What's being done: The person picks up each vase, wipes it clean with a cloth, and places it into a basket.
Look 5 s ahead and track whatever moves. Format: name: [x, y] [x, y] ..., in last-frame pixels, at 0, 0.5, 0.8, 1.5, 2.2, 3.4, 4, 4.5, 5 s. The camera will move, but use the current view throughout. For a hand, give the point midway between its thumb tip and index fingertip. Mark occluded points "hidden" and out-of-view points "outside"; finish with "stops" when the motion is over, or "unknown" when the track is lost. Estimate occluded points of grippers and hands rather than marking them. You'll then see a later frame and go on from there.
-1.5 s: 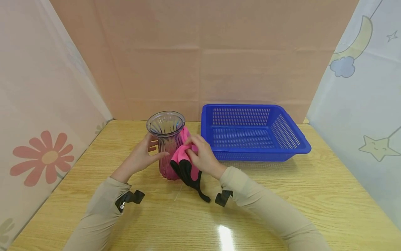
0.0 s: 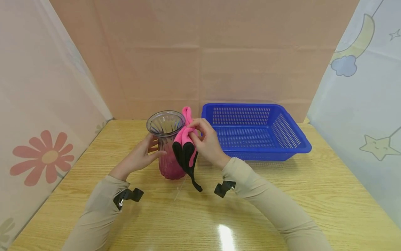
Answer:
pink cloth with black trim: [186, 143] [184, 149] [184, 154] [188, 163] [192, 169] [184, 152] [185, 144] [184, 153] [186, 162]
right hand: [190, 131] [186, 137] [185, 141] [188, 151] [190, 156] [187, 139] [190, 131] [185, 141] [186, 148]

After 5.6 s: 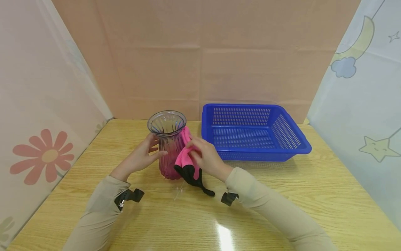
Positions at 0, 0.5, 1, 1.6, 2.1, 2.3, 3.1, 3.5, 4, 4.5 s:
pink cloth with black trim: [189, 163] [193, 165] [202, 167] [215, 170] [229, 174] [236, 176] [252, 181] [253, 182] [251, 183] [248, 184]
right hand: [190, 151] [195, 155] [205, 159] [220, 167] [235, 173] [240, 174] [248, 183] [246, 185] [239, 187] [234, 188]

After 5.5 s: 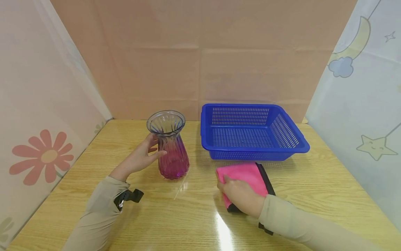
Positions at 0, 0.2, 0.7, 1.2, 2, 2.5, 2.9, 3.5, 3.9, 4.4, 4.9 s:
right hand: [229, 191] [229, 190] [234, 177] [250, 154] [269, 154] stops

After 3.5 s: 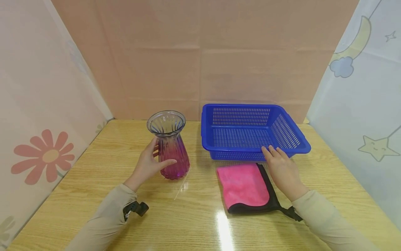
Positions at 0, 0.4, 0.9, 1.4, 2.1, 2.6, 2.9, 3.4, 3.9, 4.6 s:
pink and blue ribbed glass vase: [170, 145] [170, 145] [170, 144] [167, 139] [167, 132] [168, 128] [169, 125] [171, 119] [174, 115] [186, 104]
left hand: [170, 148] [170, 148] [170, 147] [167, 141] [167, 133] [168, 129] [168, 126] [170, 121] [173, 116] [185, 106]

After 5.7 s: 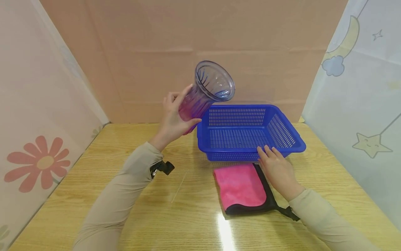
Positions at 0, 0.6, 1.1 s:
pink and blue ribbed glass vase: [201, 98] [210, 97] [217, 96]
left hand: [200, 103] [209, 103] [217, 102]

